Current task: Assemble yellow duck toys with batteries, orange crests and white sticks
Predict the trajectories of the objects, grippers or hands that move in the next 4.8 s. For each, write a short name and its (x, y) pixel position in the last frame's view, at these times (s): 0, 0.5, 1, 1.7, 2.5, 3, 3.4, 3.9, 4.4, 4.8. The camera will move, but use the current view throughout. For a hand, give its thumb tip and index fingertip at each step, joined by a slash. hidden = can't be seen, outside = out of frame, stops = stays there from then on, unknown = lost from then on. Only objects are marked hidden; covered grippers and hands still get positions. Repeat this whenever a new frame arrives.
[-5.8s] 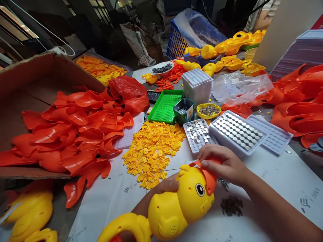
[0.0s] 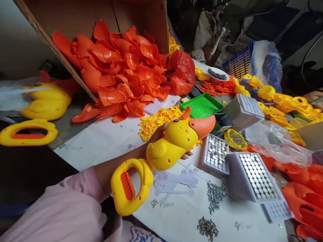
yellow duck toy with orange beak: hidden hidden (163, 161) (166, 157) (170, 162) (171, 163) (172, 164) (172, 163) stops

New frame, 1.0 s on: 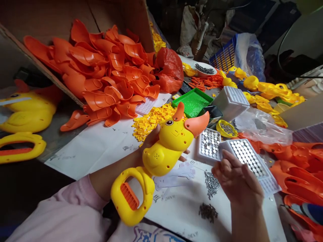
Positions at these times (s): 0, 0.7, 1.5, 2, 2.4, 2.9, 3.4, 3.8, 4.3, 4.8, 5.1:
yellow duck toy with orange beak: (159, 158) (161, 154) (166, 158) (166, 159) (168, 159) (168, 158) (167, 156) (168, 156) (163, 150) (177, 164) (190, 184)
white plastic stick with round end: hidden hidden hidden hidden hidden hidden (186, 164) (186, 164) (187, 165) (225, 148) (238, 169)
left hand: (159, 125)/(186, 136) (163, 123)/(185, 132) (165, 129)/(189, 140) (164, 128)/(190, 143) (165, 129)/(191, 144) (165, 128)/(189, 140) (167, 128)/(189, 141) (169, 127)/(189, 141) (162, 121)/(183, 134) (176, 137)/(188, 145) (192, 167)/(192, 148)

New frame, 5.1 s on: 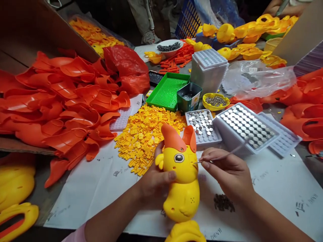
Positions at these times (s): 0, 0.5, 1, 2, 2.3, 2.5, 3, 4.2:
yellow duck toy with orange beak: (182, 195) (180, 200) (177, 201) (186, 203) (189, 205) (190, 206) (187, 198) hidden
white plastic stick with round end: (230, 153) (215, 170) (213, 170) (222, 206) (227, 203) (240, 197) (194, 201) (105, 201)
left hand: (176, 175)/(178, 147) (181, 180)/(172, 143) (180, 185)/(176, 144) (179, 186)/(186, 152) (177, 188)/(185, 156) (176, 188)/(184, 157) (179, 188)/(183, 148) (133, 178)/(142, 153)
right hand: (202, 162)/(205, 160) (202, 166)/(198, 169) (199, 168)/(199, 170) (203, 171)/(199, 147) (199, 170)/(198, 140) (200, 161)/(196, 140) (194, 170)/(196, 138) (202, 159)/(204, 138)

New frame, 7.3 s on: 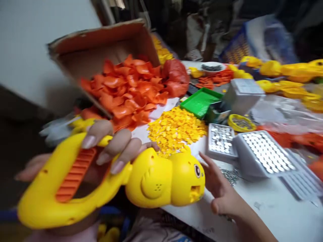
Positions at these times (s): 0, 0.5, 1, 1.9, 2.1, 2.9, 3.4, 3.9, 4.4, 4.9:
yellow duck toy without beak: hidden (175, 147) (160, 147) (179, 167) (182, 170) (187, 169) (185, 169) (184, 172) (187, 172) (187, 171)
right hand: (215, 209)/(200, 155) (208, 169)/(223, 146) (211, 153)/(216, 144) (215, 158)/(214, 155) (218, 158)/(214, 155) (220, 158)/(218, 156) (215, 149)/(225, 140) (222, 149)/(222, 144) (224, 151)/(220, 149) (226, 152)/(219, 152)

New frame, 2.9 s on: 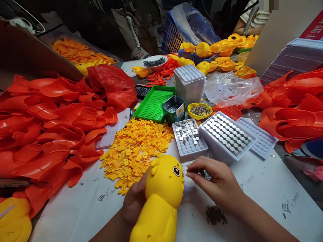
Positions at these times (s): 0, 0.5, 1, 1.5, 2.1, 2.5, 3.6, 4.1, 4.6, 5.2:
left hand: (144, 181)/(162, 175) (141, 182)/(163, 176) (143, 182)/(162, 175) (145, 182)/(164, 176) (146, 181)/(171, 174) (145, 179)/(162, 170) (144, 180)/(163, 170) (146, 180)/(158, 173) (151, 193)/(166, 162) (148, 190)/(167, 170)
right hand: (190, 171)/(187, 171) (187, 153)/(192, 138) (193, 150)/(191, 144) (195, 151)/(191, 150) (197, 151)/(192, 154) (191, 162)/(189, 168) (181, 181)/(180, 174) (185, 185)/(179, 183) (185, 181)/(179, 170) (190, 195)/(180, 182)

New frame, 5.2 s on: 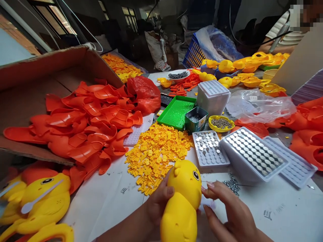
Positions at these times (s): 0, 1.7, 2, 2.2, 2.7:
yellow duck toy without beak: (180, 214) hidden hidden (160, 197) (168, 189)
right hand: (214, 206)/(209, 188) (209, 198)/(207, 178) (207, 200)/(201, 186) outside/(186, 223) outside

